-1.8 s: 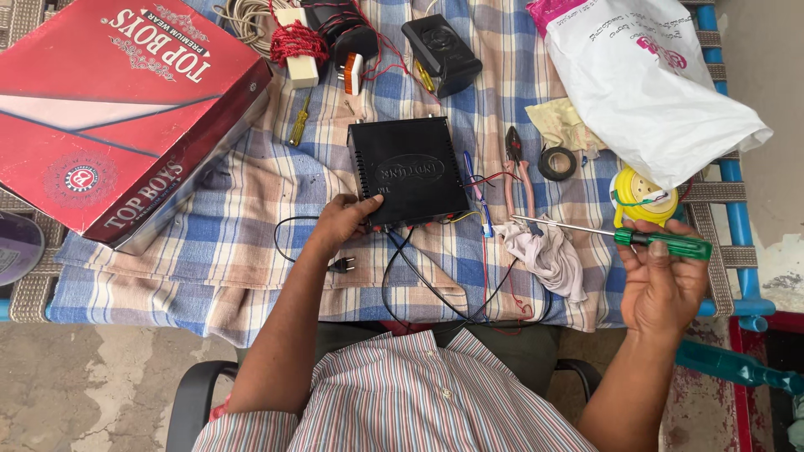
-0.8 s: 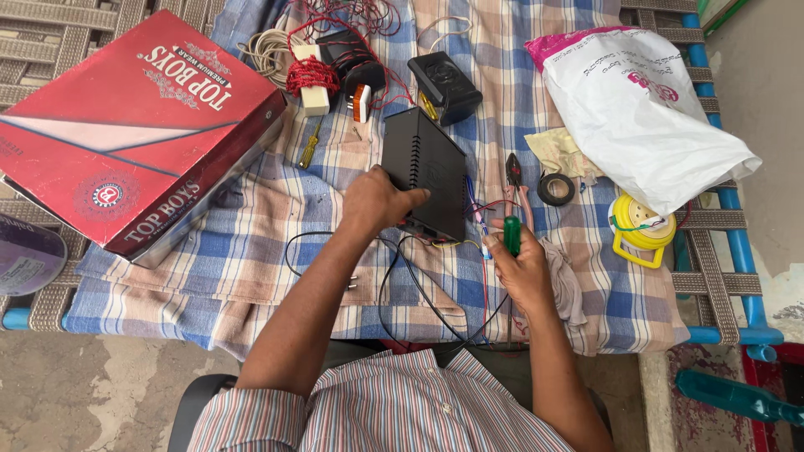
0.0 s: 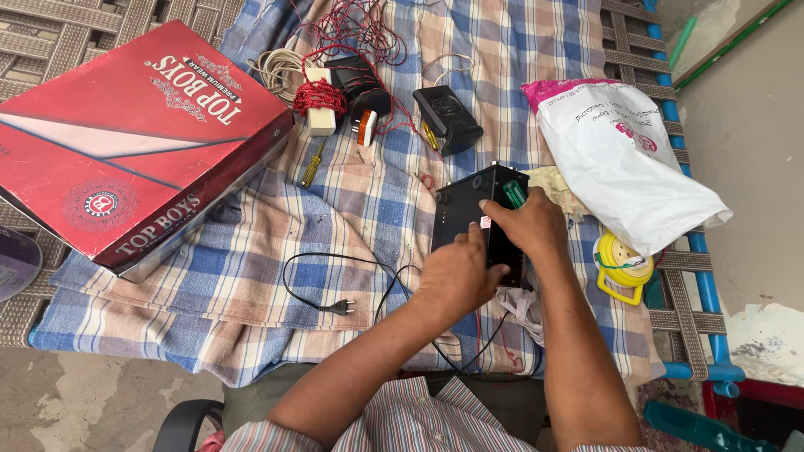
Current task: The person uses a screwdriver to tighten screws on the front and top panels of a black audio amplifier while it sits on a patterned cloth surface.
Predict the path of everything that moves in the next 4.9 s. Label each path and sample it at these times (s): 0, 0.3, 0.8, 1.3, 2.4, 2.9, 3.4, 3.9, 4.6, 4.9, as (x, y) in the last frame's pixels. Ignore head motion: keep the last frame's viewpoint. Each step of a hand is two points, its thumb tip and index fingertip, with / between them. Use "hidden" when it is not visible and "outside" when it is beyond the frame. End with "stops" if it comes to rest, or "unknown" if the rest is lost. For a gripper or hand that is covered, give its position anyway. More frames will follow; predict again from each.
black audio amplifier: (477, 223) (479, 257) (433, 203) (431, 217) (467, 147) (545, 209) (488, 211) (453, 236) (417, 246) (416, 248)
green-handled screwdriver: (518, 201) (538, 240) (517, 217) (503, 230) (540, 157) (646, 239) (539, 250) (496, 280) (477, 316) (503, 259)
black power cord with plug: (374, 262) (374, 262) (374, 262) (374, 262) (380, 264) (407, 215) (351, 204) (359, 231) stops
left hand: (506, 270)/(469, 223) (427, 254)/(409, 223) (392, 219)/(382, 170) (372, 232)/(374, 187) (477, 306)/(482, 273) (350, 80)/(341, 55) (335, 17)/(318, 24) (373, 228)/(406, 257) (367, 240)/(368, 258) (370, 241)/(370, 261)
right hand: (483, 209)/(525, 204) (497, 257)/(532, 218) (491, 239)/(497, 181) (476, 239)/(496, 188) (457, 181)/(481, 112) (558, 243)/(590, 184) (483, 255)/(506, 203) (456, 274)/(458, 233) (447, 305)/(450, 275) (490, 262)/(504, 263)

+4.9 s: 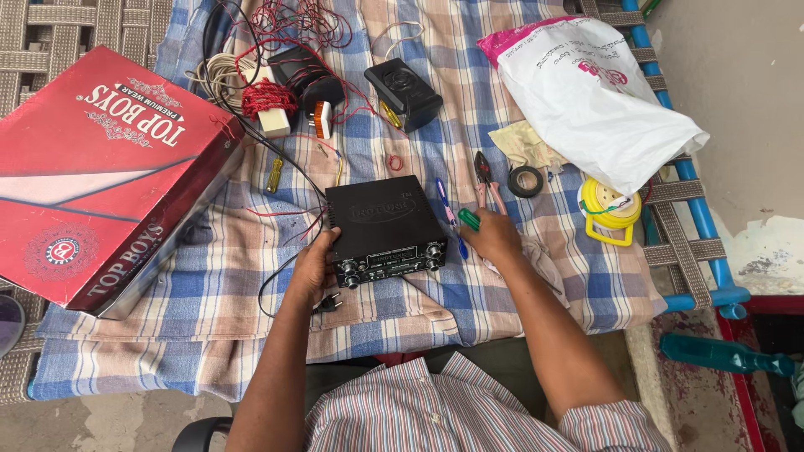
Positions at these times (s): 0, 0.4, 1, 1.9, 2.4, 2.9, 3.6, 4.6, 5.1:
black audio amplifier: (384, 229) (386, 232) (383, 228) (390, 267) (389, 258) stops
green-handled screwdriver: (475, 223) (508, 205) (556, 254) (470, 262) (480, 251) (559, 241) (549, 227) (515, 240) (492, 234)
blue and pink pen: (451, 217) (485, 193) (477, 200) stops
left hand: (336, 230)/(340, 249) (339, 235)/(345, 250) (335, 225)/(341, 247) (330, 232)/(345, 273) (416, 288)/(419, 218) (415, 288)/(417, 223) (415, 288)/(418, 227) (417, 289)/(418, 226) (424, 291)/(425, 220)
right hand: (463, 229)/(477, 227) (496, 213)/(510, 207) (557, 242)/(585, 216) (439, 297)/(448, 230) (460, 278)/(473, 224) (565, 241)/(669, 219) (561, 222)/(650, 206) (505, 249)/(582, 229) (493, 235)/(542, 207)

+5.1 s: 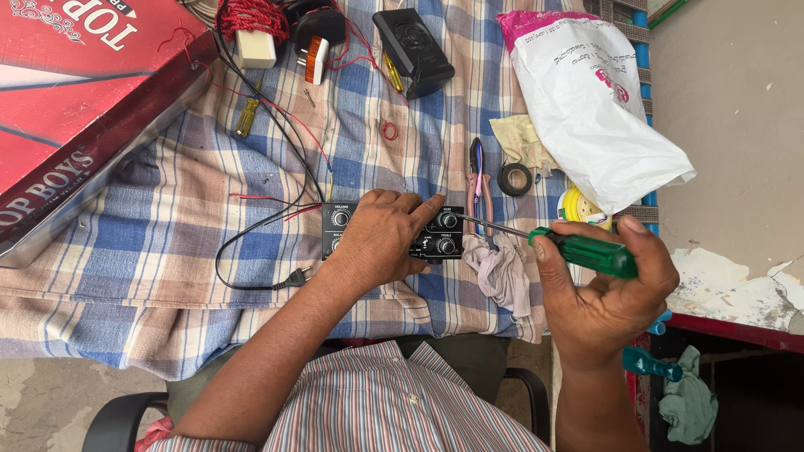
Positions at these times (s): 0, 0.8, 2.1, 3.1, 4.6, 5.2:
black audio amplifier: (393, 231) (393, 222) (396, 223) (395, 220) stops
green-handled screwdriver: (546, 239) (553, 205) (558, 205) (565, 204) (571, 206) (578, 195)
left hand: (419, 275)/(436, 198) (424, 264)/(459, 200) (428, 268)/(459, 202) (442, 261)/(455, 202) (440, 259)/(454, 199) (431, 245)/(450, 197)
right hand: (540, 237)/(627, 224) (547, 201)/(611, 171) (579, 196)/(605, 174) (590, 208)/(614, 177) (588, 196)/(616, 171) (594, 193)/(630, 163)

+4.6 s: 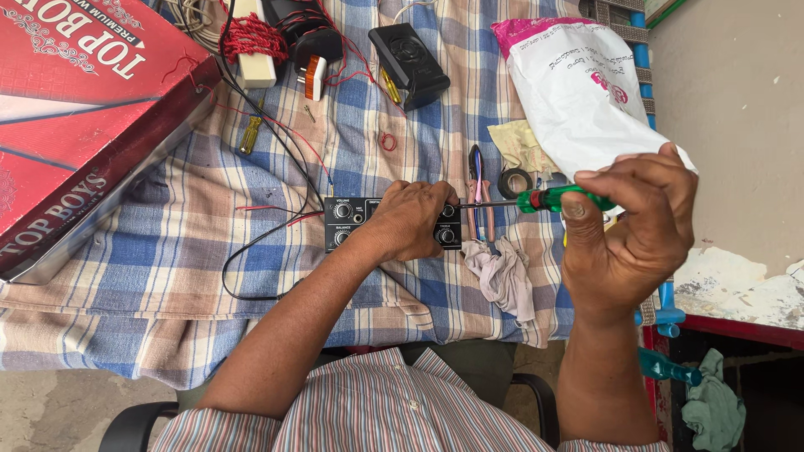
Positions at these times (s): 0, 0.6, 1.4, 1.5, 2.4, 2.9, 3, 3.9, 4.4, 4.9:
green-handled screwdriver: (530, 201) (540, 192) (540, 191) (539, 191) hidden hidden hidden (551, 294) stops
left hand: (439, 263)/(450, 204) (429, 249)/(446, 202) (431, 253)/(447, 202) (433, 251)/(448, 201) (430, 252)/(446, 201) (431, 252)/(445, 201) (435, 257)/(445, 202) (429, 261)/(437, 198) (440, 256)/(427, 192) (427, 258)/(429, 183)
right hand: (563, 193)/(587, 169) (570, 191)/(603, 160) (571, 196)/(597, 166) (585, 196)/(598, 169) (473, 212)/(476, 197) (458, 212)/(462, 203) (459, 212)/(462, 202) (544, 237)/(547, 236) (539, 230)/(542, 230) (529, 182)/(533, 180)

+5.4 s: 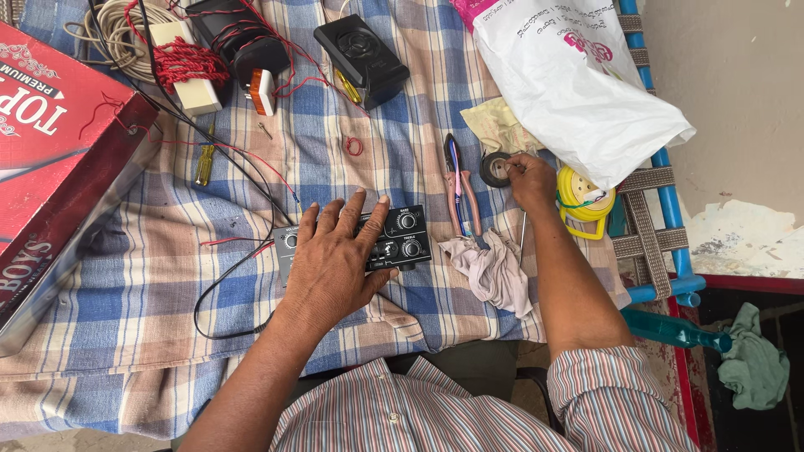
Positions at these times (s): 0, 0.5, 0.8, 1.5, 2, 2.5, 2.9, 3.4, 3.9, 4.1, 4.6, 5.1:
green-handled screwdriver: (524, 226) (612, 173) (612, 244) (530, 241) (521, 241) (492, 257) (485, 256) (470, 267) (463, 267) (469, 260) stops
left hand: (395, 277)/(386, 201) (401, 275)/(385, 199) (402, 277)/(398, 204) (400, 274)/(399, 205) (400, 275)/(399, 205) (394, 257)/(445, 217) (403, 263)/(423, 244) (408, 265)/(424, 247) (415, 269)/(427, 244) stops
right hand: (509, 165)/(510, 160) (632, 150)/(685, 98) (663, 247)/(749, 227) (561, 242)/(628, 212) (534, 241)/(604, 207) (502, 266)/(549, 233) (488, 273)/(533, 240) (480, 271)/(506, 260) (473, 296)/(507, 253) (501, 276)/(513, 243) (505, 277)/(523, 251) (491, 281)/(538, 236)

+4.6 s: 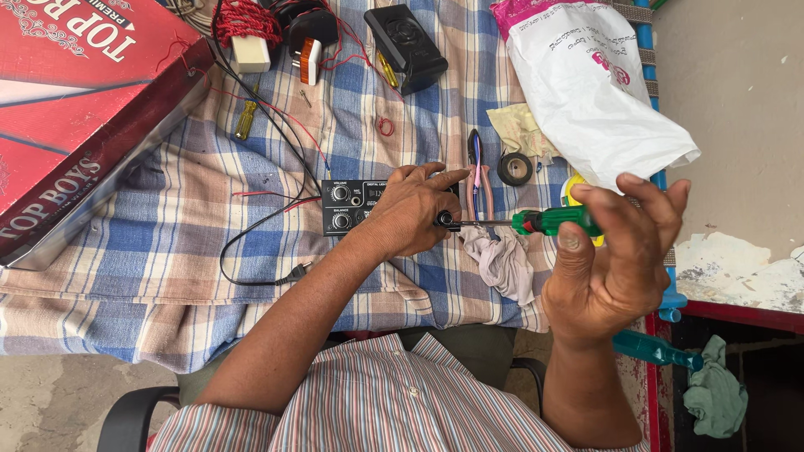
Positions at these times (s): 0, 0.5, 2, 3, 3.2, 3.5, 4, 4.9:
green-handled screwdriver: (523, 222) (519, 222) (525, 223) (592, 232) (501, 241) (485, 236) (503, 255) (548, 172)
left hand: (441, 241)/(450, 225) (440, 242)/(449, 223) (439, 241)/(448, 223) (441, 238)/(450, 221) (440, 241)/(447, 221) (440, 239)/(447, 220) (439, 241)/(451, 206) (437, 241)/(450, 193)
right hand: (562, 224)/(582, 202) (545, 230)/(592, 194) (545, 233)/(582, 199) (573, 214)/(567, 201) (468, 228)/(474, 218) (453, 229)/(463, 217) (476, 210)/(478, 206) (533, 162)/(537, 160)

